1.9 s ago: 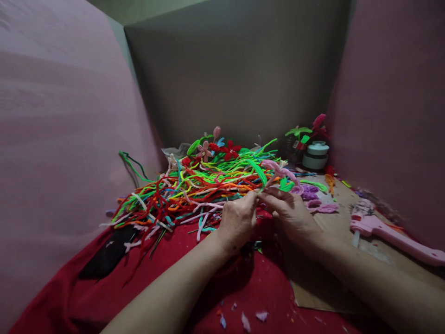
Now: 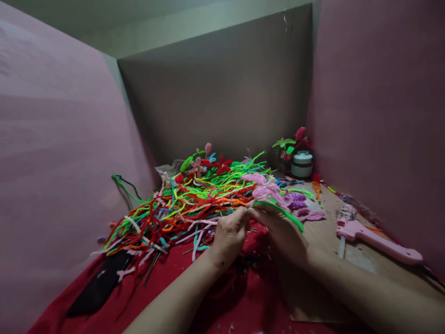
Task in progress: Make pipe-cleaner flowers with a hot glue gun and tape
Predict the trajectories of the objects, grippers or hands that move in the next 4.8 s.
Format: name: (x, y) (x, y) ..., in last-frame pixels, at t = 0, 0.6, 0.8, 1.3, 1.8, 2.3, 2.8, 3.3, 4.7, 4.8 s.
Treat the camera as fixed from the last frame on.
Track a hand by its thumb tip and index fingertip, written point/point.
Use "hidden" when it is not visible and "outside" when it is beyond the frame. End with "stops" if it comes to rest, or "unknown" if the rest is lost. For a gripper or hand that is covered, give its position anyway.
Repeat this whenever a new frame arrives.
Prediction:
pink pipe-cleaner flower with green leaves: (263, 197) (258, 202) (256, 202) (252, 187) (245, 192) (246, 198) (252, 197) (253, 197) (253, 194) (253, 194)
left hand: (248, 218)/(250, 227) (252, 218)/(249, 231) (251, 224)/(249, 233) (248, 212)/(247, 221) (241, 214)/(242, 224) (238, 225)/(241, 234) (243, 224)/(240, 232) (243, 221)/(245, 228) stops
right hand: (250, 210)/(246, 211) (249, 213)/(249, 217) (250, 214)/(246, 217) (245, 202)/(245, 207) (243, 214)/(239, 212) (244, 222)/(238, 219) (245, 213)/(243, 214) (244, 214)/(244, 215) (244, 217)/(236, 211) (244, 217)/(236, 211)

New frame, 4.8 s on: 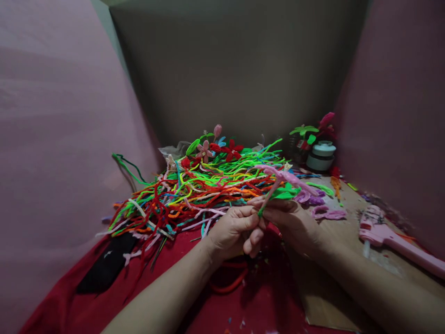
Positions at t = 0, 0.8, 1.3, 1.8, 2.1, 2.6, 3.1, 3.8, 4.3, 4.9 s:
pink pipe-cleaner flower with green leaves: (275, 187) (278, 190) (271, 186) (274, 190) (271, 188) (270, 189) (274, 189) (283, 194) (277, 191) (275, 189)
left hand: (260, 215)/(264, 227) (260, 220)/(262, 214) (259, 210)/(260, 221) (262, 216)/(262, 228) (262, 219)/(260, 218) (256, 213)/(258, 222) (263, 212)/(262, 224) (265, 220)/(267, 234) (257, 218)/(260, 220) (264, 215)/(265, 228)

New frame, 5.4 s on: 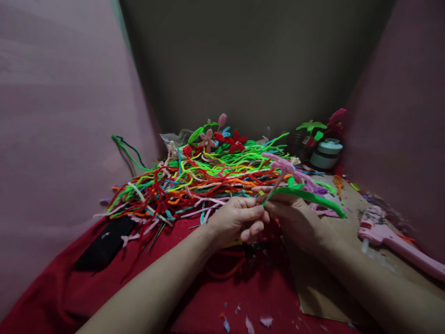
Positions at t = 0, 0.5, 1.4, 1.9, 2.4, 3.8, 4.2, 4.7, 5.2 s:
left hand: (266, 210)/(268, 221) (254, 209)/(259, 210) (265, 213)/(265, 229) (259, 213)/(266, 210) (268, 209)/(264, 222) (263, 204)/(267, 216) (262, 208)/(265, 213) (266, 205)/(263, 219) (265, 207)/(267, 220)

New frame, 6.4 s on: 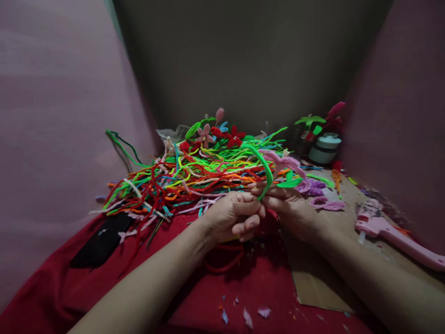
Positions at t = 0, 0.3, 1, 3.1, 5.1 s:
left hand: (263, 204)/(264, 216) (263, 203)/(266, 215) (266, 201)/(263, 212) (257, 208)/(259, 208) (262, 205)/(262, 217)

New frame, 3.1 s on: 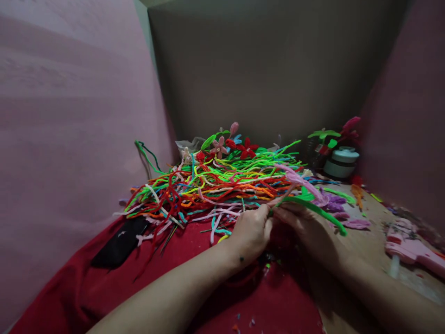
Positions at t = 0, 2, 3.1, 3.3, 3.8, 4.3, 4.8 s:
pink pipe-cleaner flower with green leaves: (293, 191) (295, 185) (300, 181) (301, 181) (301, 186) (298, 182) (299, 187)
left hand: (273, 219)/(275, 220) (281, 215)/(282, 228) (284, 212)/(282, 224) (282, 213)/(284, 223) (275, 216)/(276, 220) (283, 211)/(281, 223) (279, 211)/(280, 223)

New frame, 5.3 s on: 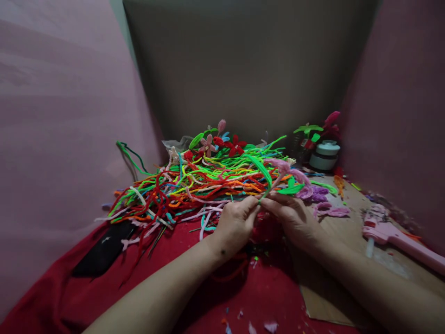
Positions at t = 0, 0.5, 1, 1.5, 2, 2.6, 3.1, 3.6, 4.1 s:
right hand: (261, 202)/(257, 202) (264, 200)/(250, 201) (266, 202)/(263, 208) (264, 202)/(262, 204) (265, 200)/(260, 204) (261, 200)/(259, 208) (267, 194)/(256, 205) (266, 203)/(256, 196) (264, 202)/(260, 198)

